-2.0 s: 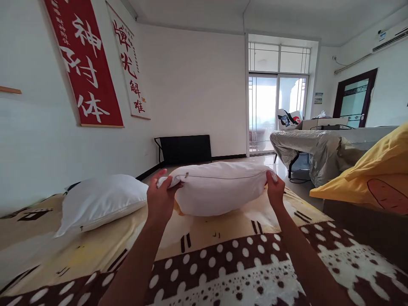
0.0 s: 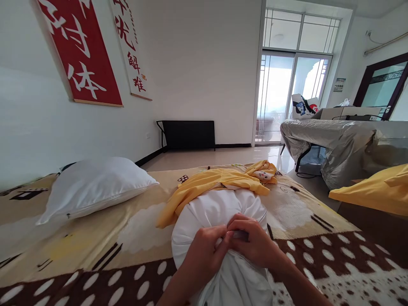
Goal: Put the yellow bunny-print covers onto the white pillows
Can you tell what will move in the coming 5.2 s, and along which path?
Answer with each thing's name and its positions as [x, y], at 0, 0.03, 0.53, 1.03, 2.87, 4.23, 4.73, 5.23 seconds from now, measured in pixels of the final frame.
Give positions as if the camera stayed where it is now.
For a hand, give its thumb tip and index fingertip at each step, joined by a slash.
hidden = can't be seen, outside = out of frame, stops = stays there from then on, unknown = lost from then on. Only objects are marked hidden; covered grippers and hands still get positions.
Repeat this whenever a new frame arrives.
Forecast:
white pillow: [220, 229] [220, 230] [218, 237] [208, 241] [212, 238] [213, 242] [213, 248] [213, 246]
yellow bunny-print pillow cover: [210, 183] [210, 183] [210, 183] [210, 183] [210, 183] [210, 183] [206, 192] [205, 192]
left hand: [232, 233]/[224, 251] [229, 229]/[220, 248] [195, 210]/[185, 230] [177, 211]/[166, 235] [228, 266]/[235, 275] unknown
right hand: [230, 237]/[231, 239] [231, 239]/[230, 238] [197, 302]/[198, 290] [228, 286]/[223, 267] [217, 287]/[217, 290] [217, 221]/[217, 229] [209, 235]/[213, 239] [206, 235]/[212, 243]

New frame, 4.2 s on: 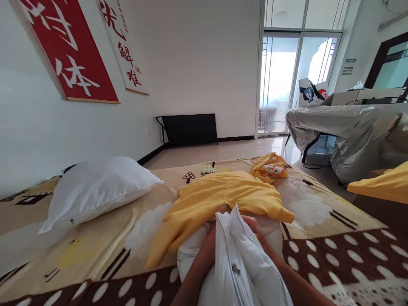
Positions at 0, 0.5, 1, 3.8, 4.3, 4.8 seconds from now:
white pillow: [231, 255] [232, 263] [231, 262] [255, 254] [250, 254] [238, 237]
yellow bunny-print pillow cover: [217, 196] [220, 196] [217, 195] [227, 197] [230, 192] [223, 188]
right hand: [233, 230]/[233, 238] [226, 247]/[230, 251] [223, 249]/[230, 257] unknown

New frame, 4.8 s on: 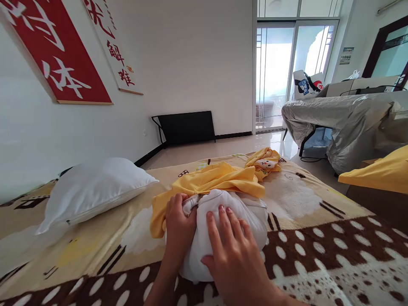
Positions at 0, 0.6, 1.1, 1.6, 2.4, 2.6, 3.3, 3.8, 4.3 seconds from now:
white pillow: [220, 229] [221, 227] [211, 229] [227, 222] [235, 207] [231, 207] [235, 219] [237, 219] [243, 216]
yellow bunny-print pillow cover: [207, 184] [205, 185] [210, 182] [206, 182] [216, 168] [214, 168] [214, 181] [212, 181] [205, 185]
left hand: [194, 205]/[188, 203] [213, 221]/[214, 212] [188, 206]/[182, 216] [197, 210]/[194, 217] [195, 203]/[196, 192] [190, 202]/[193, 194] [190, 207]/[194, 209] [194, 207]/[200, 204] [195, 215]/[198, 214]
right hand: [202, 252]/[208, 216] [230, 211]/[227, 200] [216, 231]/[216, 210] [204, 236]/[203, 208] [243, 197]/[244, 182] [230, 211]/[227, 194] [199, 239]/[199, 221] [204, 232]/[207, 215] [203, 245]/[197, 229]

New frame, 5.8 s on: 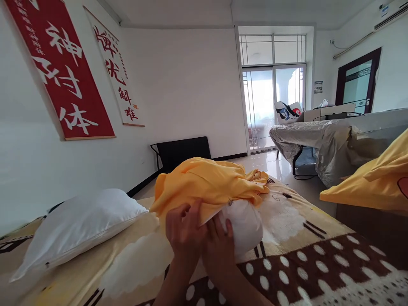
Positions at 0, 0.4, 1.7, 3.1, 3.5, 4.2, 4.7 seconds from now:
white pillow: [239, 226] [242, 226] [140, 298] [254, 280] [265, 293] [244, 285] [228, 257]
yellow bunny-print pillow cover: [204, 185] [193, 206] [178, 170] [266, 220] [251, 233] [269, 233] [257, 229]
left hand: [194, 211]/[200, 200] [223, 230]/[227, 219] [127, 265]/[138, 245] [191, 234]/[196, 224] [199, 267]/[207, 264] [180, 242]/[185, 243] [142, 194]/[130, 211]
right hand: [200, 234]/[197, 217] [209, 245]/[200, 236] [148, 224]/[139, 225] [209, 261]/[203, 260] [201, 254]/[191, 254] outside/[201, 281] [209, 220]/[208, 189]

